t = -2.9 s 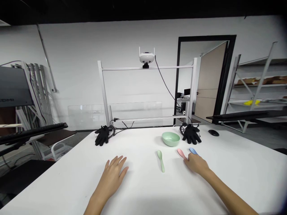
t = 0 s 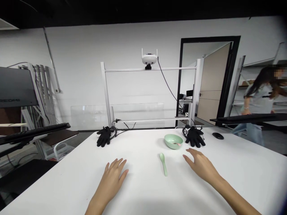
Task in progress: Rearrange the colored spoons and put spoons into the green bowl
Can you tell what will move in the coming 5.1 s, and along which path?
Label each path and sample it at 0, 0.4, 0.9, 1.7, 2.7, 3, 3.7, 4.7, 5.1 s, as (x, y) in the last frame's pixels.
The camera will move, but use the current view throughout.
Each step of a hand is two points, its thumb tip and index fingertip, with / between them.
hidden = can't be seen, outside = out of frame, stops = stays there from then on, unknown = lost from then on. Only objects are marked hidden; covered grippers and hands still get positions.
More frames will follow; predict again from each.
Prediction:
pink plastic spoon: (176, 144) (176, 144) (176, 144) (174, 142) (175, 137) (175, 137) (173, 157) (170, 161) (171, 164)
right hand: (186, 155)/(186, 151) (189, 165)/(189, 158) (187, 162)/(187, 156) (176, 141)/(179, 145) (174, 137)/(179, 138) (178, 141)/(180, 143) (176, 162)/(178, 166) (172, 162)/(176, 168) (165, 158)/(169, 162)

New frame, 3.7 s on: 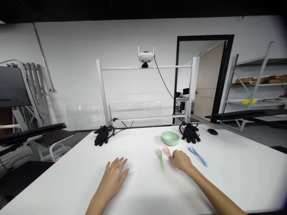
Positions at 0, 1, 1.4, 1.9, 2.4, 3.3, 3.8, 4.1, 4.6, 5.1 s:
pink plastic spoon: (169, 153) (167, 156) (168, 159) stops
green plastic spoon: (161, 159) (161, 159) (161, 159) (159, 156) (176, 151) (179, 155) stops
right hand: (173, 158)/(175, 162) (169, 158)/(173, 164) (163, 155)/(166, 158) (164, 158)/(163, 157) (180, 154)/(182, 156) (183, 157)/(184, 158) (180, 153)/(184, 158) (180, 152)/(182, 147) (183, 160)/(184, 152) (182, 159)/(183, 151)

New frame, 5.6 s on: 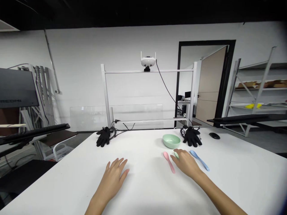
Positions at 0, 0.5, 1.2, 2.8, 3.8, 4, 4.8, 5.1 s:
pink plastic spoon: (169, 162) (168, 159) (170, 142) (172, 142) stops
right hand: (174, 155)/(175, 155) (171, 162)/(173, 167) (174, 146)/(176, 150) (172, 143)/(177, 140) (180, 155)/(180, 151) (181, 164)/(181, 158) (180, 152)/(181, 150) (174, 139)/(176, 140)

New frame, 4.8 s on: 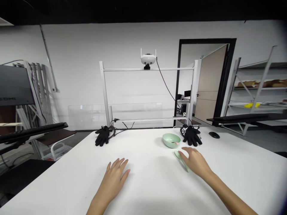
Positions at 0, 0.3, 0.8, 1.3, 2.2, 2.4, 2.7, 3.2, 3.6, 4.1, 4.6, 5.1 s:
pink plastic spoon: (174, 142) (174, 142) (171, 141) (171, 140) (187, 153) (186, 155) stops
green plastic spoon: (182, 160) (182, 160) (182, 160) (182, 160) (182, 160) (182, 160) (182, 160) (182, 160) (182, 160) (179, 157) (172, 155) (171, 157)
right hand: (180, 151)/(181, 149) (174, 138)/(176, 139) (173, 141)/(176, 139) (171, 138)/(178, 140) (191, 157)/(194, 163) (191, 159)/(193, 165) (189, 160)/(192, 165) (189, 160)/(192, 165) (183, 154)/(186, 160) (184, 160)/(182, 157) (175, 158)/(175, 158) (173, 159)/(174, 158)

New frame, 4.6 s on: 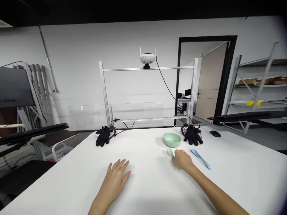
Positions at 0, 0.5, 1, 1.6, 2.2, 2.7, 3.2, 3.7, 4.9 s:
pink plastic spoon: (185, 153) (185, 153) (185, 153) (185, 153) (185, 153) (185, 153) (187, 157) (185, 148) (172, 141)
right hand: (175, 158)/(176, 158) (174, 159)/(175, 158) (171, 158)/(175, 160) (184, 160)/(182, 155) (185, 163)/(182, 153) (185, 154)/(188, 157) (191, 160)/(192, 162) (190, 152)/(192, 157) (172, 141)/(176, 139)

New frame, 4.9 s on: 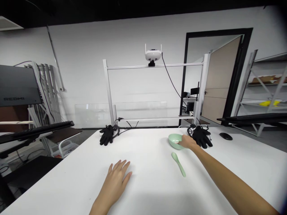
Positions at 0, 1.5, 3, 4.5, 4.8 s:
pink plastic spoon: (178, 143) (182, 144) (179, 142) (219, 159) (217, 161)
right hand: (178, 142)/(183, 140) (195, 171)/(195, 163) (180, 139)/(183, 141) (225, 165)/(230, 172) (222, 165)/(227, 172)

